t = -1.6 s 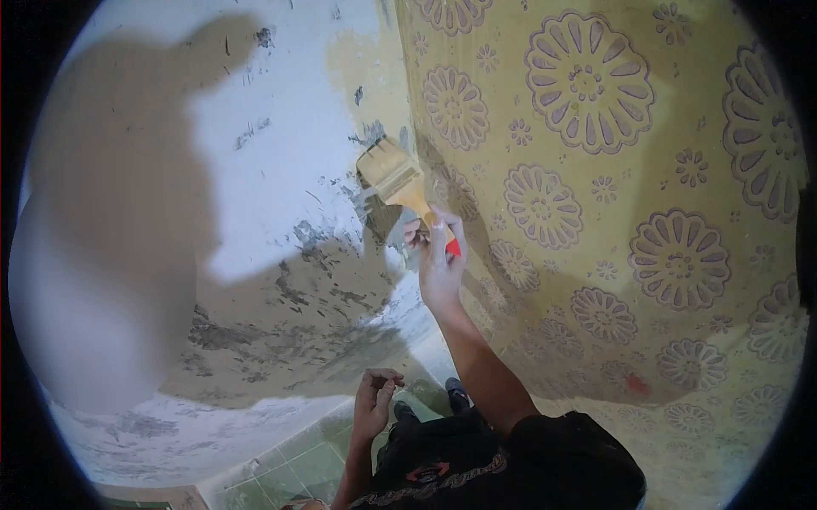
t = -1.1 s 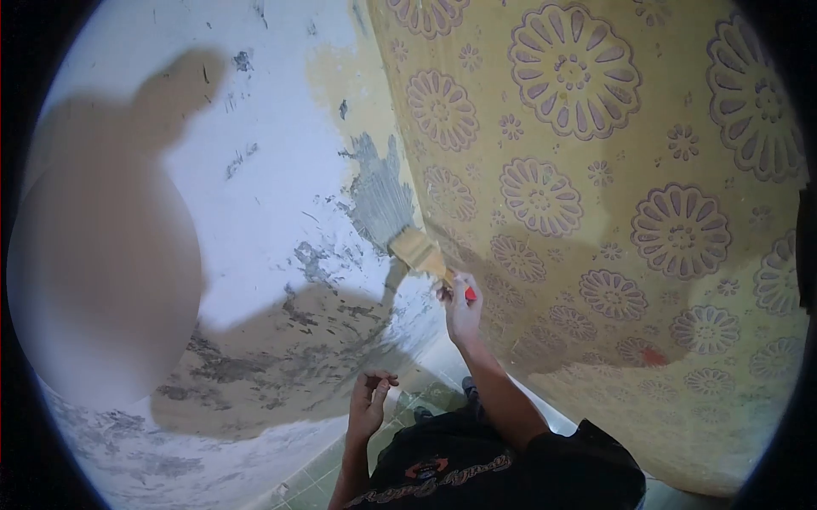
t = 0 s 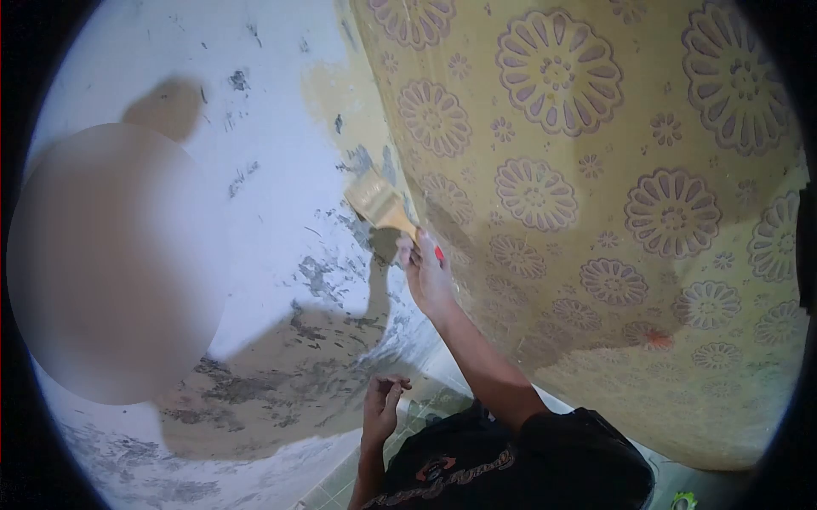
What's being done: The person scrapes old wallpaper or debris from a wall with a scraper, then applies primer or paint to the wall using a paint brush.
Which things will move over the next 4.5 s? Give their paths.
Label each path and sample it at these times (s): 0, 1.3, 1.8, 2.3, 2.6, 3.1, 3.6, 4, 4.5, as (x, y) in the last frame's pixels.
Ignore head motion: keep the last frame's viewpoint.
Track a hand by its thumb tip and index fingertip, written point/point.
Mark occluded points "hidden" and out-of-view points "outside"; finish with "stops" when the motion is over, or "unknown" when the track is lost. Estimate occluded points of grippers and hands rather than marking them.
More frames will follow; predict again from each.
yellow paint brush with red tip: (387, 210) (370, 209) (376, 216) (375, 182) (380, 203) (375, 179) (367, 209) (378, 202) (374, 204)
right hand: (421, 231)/(408, 227) (398, 248)/(399, 227) (410, 248)/(405, 227) (404, 221)/(401, 201) (409, 230)/(407, 209) (405, 209)/(400, 190) (397, 217)/(396, 204) (431, 213)/(412, 207) (421, 224)/(403, 216)

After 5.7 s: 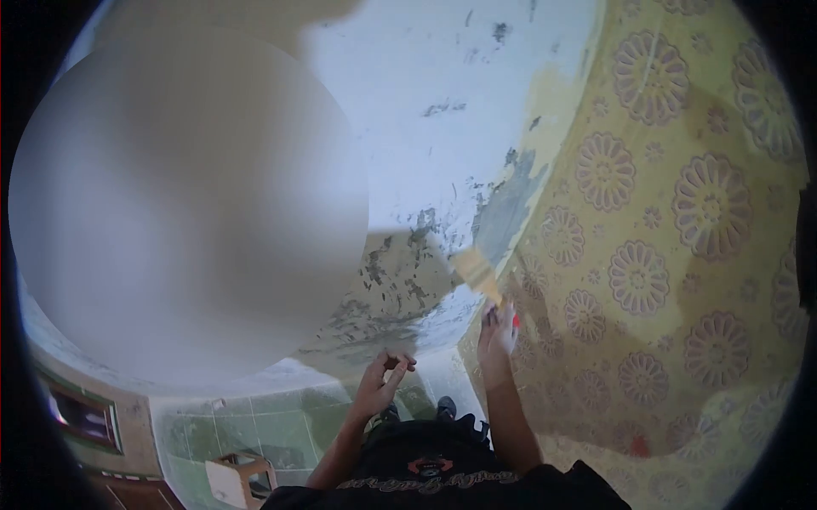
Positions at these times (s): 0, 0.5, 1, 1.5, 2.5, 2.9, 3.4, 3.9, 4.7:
yellow paint brush with red tip: (481, 277) (375, 342) (247, 394) (192, 400) (157, 366) (156, 359) (152, 358) (149, 352) (143, 366)
left hand: (404, 365)/(405, 363) (343, 395)/(354, 395) (229, 429)/(231, 428) (206, 459)/(201, 457) (147, 416)/(147, 414) (140, 437)/(138, 435) (138, 441)/(138, 439) (136, 435)/(136, 433) (131, 430)/(131, 429)
right hand: (512, 303)/(503, 299) (412, 328)/(401, 335) (259, 374)/(259, 380) (197, 381)/(198, 386) (163, 379)/(167, 384) (160, 373)/(164, 372) (157, 371)/(163, 374) (154, 367)/(159, 369) (147, 384)/(151, 386)

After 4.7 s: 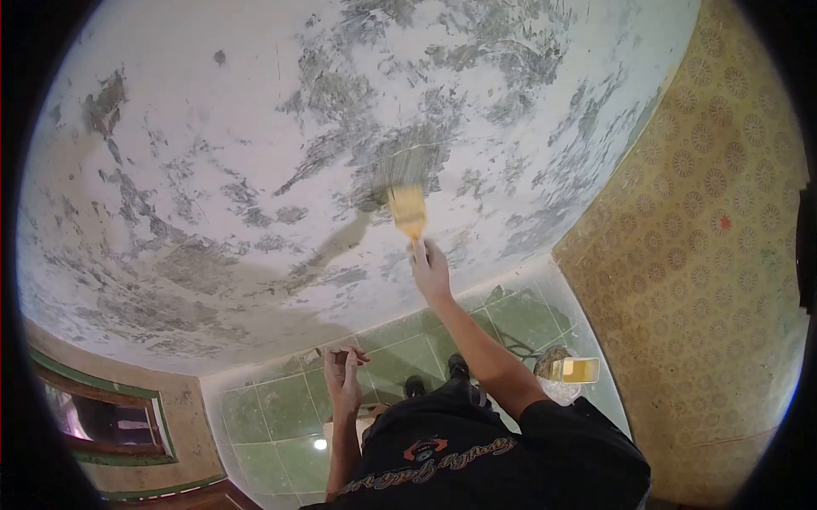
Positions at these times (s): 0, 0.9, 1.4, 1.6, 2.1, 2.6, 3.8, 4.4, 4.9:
yellow paint brush with red tip: (410, 217) (400, 257) (408, 204) (428, 204) (405, 189) (376, 183) (397, 216) (388, 242) (421, 222)
left hand: (354, 354)/(353, 350) (337, 356)/(336, 352) (350, 351)/(350, 347) (350, 352)/(349, 349) (345, 355)/(345, 353) (342, 359)/(342, 358) (364, 368)/(364, 361) (355, 373)/(357, 367) (336, 379)/(337, 374)
right hand: (418, 242)/(409, 252) (407, 276)/(408, 275) (420, 245)/(422, 215) (430, 243)/(442, 216) (412, 234)/(418, 204) (389, 231)/(391, 199) (408, 246)/(412, 222) (397, 276)/(398, 252) (415, 253)/(425, 234)

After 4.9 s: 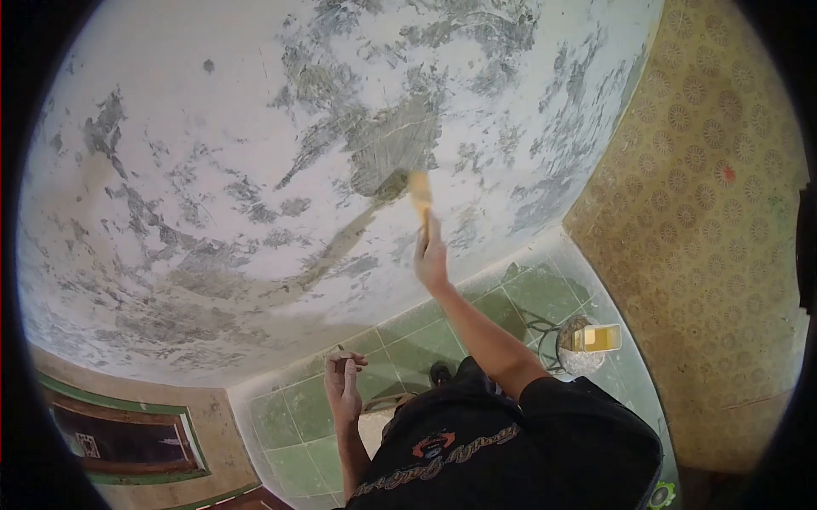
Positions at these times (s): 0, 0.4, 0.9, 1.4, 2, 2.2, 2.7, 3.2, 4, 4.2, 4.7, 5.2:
yellow paint brush with red tip: (421, 198) (406, 211) (415, 288) (517, 318) (602, 390) (613, 381) (629, 349) (610, 338) (597, 336) (591, 340) stops
left hand: (352, 360)/(352, 355) (360, 357)/(360, 352) (378, 356)/(378, 353) (473, 323)/(475, 329) (605, 415)/(605, 415) (608, 407)/(609, 407) (575, 351)/(574, 350) (581, 346)/(578, 350) (579, 341)/(579, 347) (579, 342)/(577, 348) (593, 355)/(588, 363) (643, 427)/(637, 434)
right hand: (419, 229)/(426, 209) (406, 247)/(411, 225) (433, 304)/(431, 309) (537, 339)/(529, 348) (616, 413)/(609, 415) (628, 403)/(620, 403) (639, 360)/(642, 356) (619, 350)/(622, 341) (608, 354)/(614, 345) (602, 358)/(610, 351) (605, 426)/(608, 431) (612, 491)/(607, 495)

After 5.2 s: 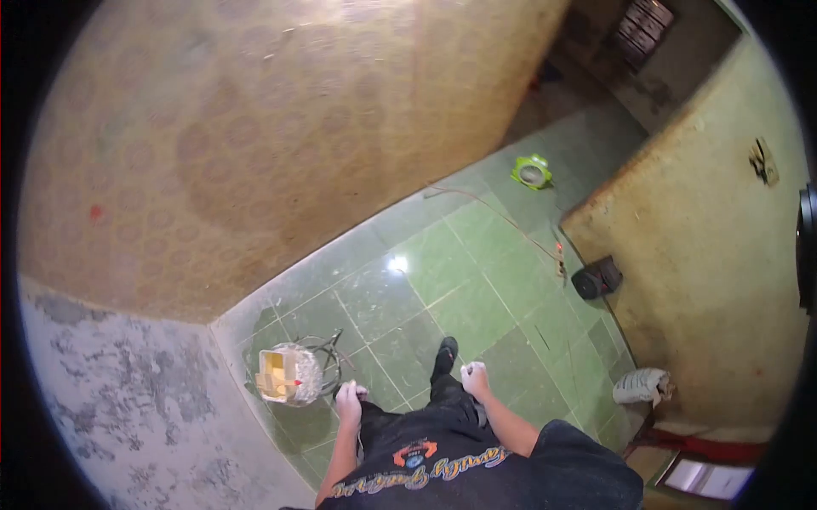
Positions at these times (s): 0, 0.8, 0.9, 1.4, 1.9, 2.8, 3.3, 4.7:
small green electric fan: (531, 172) (531, 172) (531, 172) (531, 172) (533, 167) (529, 170) (530, 169) (552, 156)
left hand: (351, 381)/(360, 391) (532, 208)/(531, 219) (537, 187)/(536, 198) (527, 128)/(526, 135) (538, 158)/(537, 159) (541, 170)/(541, 173) (540, 174)/(539, 176) (569, 220)/(565, 225)
right hand: (461, 367)/(467, 372) (571, 279)/(568, 282) (573, 265)/(570, 268) (572, 172)/(571, 175) (544, 160)/(547, 157) (537, 166)/(542, 165) (539, 169)/(544, 164) (564, 200)/(562, 198)

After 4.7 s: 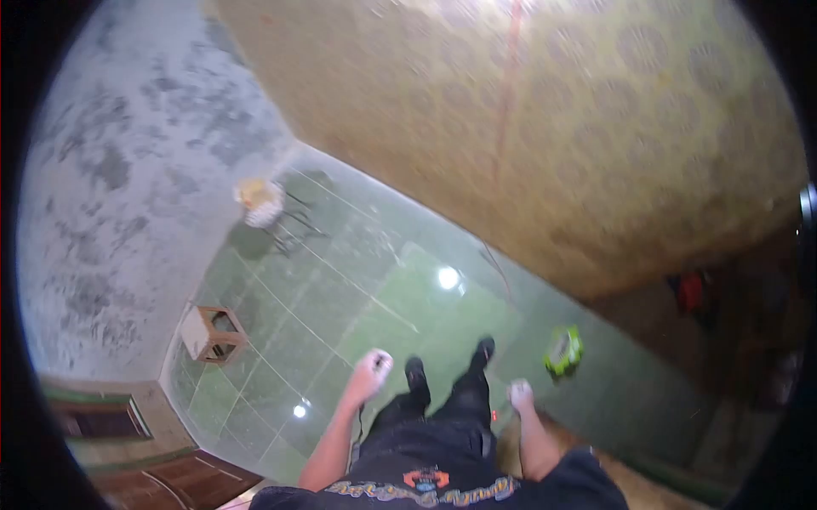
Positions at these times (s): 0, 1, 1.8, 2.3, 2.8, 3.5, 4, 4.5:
small green electric fan: (563, 352) (569, 337) (564, 343) (561, 343) (560, 350) (560, 350) hidden hidden
left hand: (389, 361)/(388, 360) (528, 377)/(523, 379) (527, 372)/(522, 374) (515, 377)/(511, 379) (499, 388)/(495, 389) (304, 323)/(308, 324) (266, 240)/(273, 244) (236, 191)/(238, 192)
right hand: (508, 388)/(513, 385) (569, 354)/(577, 354) (562, 363)/(567, 369) (558, 365)/(565, 370) (541, 414)/(546, 413) (447, 315)/(453, 317) (409, 202)/(414, 206) (289, 136)/(291, 141)

